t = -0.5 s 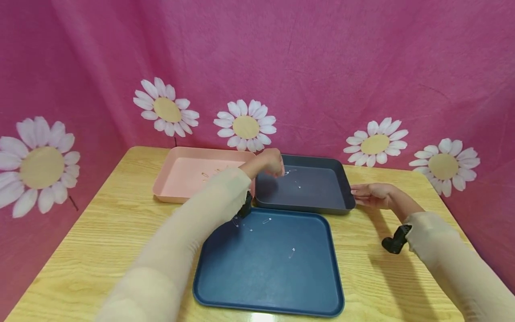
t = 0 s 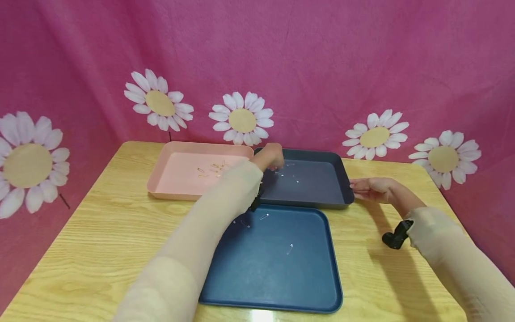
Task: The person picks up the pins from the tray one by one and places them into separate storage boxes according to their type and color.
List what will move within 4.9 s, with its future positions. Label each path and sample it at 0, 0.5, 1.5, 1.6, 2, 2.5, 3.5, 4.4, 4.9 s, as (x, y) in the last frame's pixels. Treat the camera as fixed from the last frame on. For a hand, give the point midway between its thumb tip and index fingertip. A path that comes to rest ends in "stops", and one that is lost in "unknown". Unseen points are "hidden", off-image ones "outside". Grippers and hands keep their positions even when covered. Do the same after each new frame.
silver safety pin: (237, 222) (237, 222) (237, 222) (237, 222) (228, 226) (227, 228) (245, 228) (273, 186) (282, 173)
left hand: (283, 167) (271, 170) (241, 213) (238, 215) (232, 220) (229, 225) (245, 225) (271, 186) (280, 172)

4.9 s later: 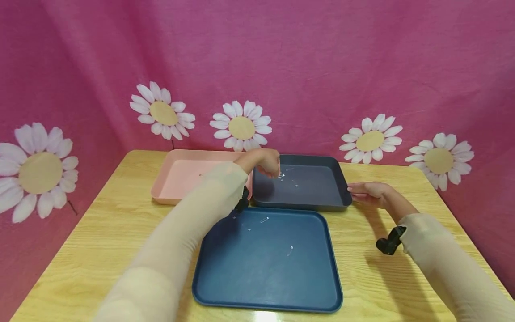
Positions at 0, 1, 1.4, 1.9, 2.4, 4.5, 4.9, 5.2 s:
silver safety pin: (281, 176) (286, 187) stops
silver safety pin: (252, 228) (252, 228) (252, 228) (252, 228) (246, 227) (270, 187) stops
left hand: (279, 176) (275, 185) (258, 212) (249, 222) (247, 223) (269, 179) (257, 193) (246, 207)

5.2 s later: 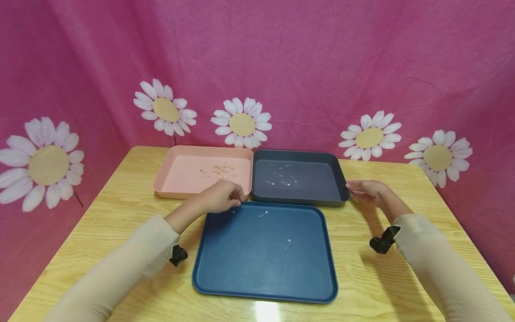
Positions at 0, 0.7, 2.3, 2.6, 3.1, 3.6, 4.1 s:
silver safety pin: (232, 211) hidden (237, 223) (238, 222) (237, 221) (236, 223) (249, 210)
left hand: (246, 201) (239, 219) (237, 218) (237, 218) (237, 215) (237, 214) (247, 208)

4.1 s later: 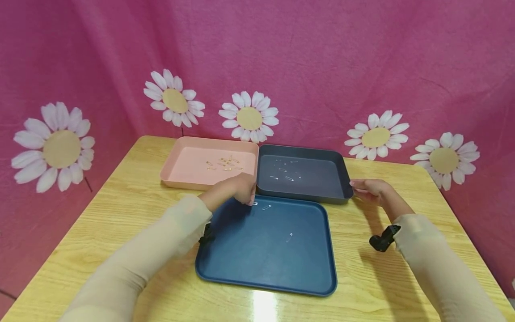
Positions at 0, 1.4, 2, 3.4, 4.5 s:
silver safety pin: (254, 203) (277, 172) stops
silver safety pin: (267, 207) (267, 207) (267, 207) (270, 215) (266, 189)
left hand: (252, 201) (278, 164) (279, 171) (267, 211) (266, 187)

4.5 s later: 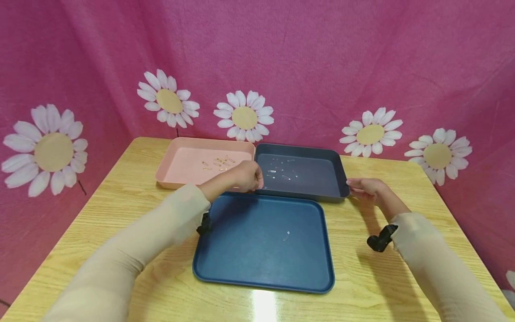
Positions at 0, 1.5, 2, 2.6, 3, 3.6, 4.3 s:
silver safety pin: (262, 188) (288, 163) (288, 169) stops
silver safety pin: (286, 235) (286, 235) (286, 235) (286, 235) (286, 235) (286, 235) (288, 218)
left hand: (262, 186) (289, 156) (289, 165) (289, 220) (289, 235) (285, 232) (286, 214)

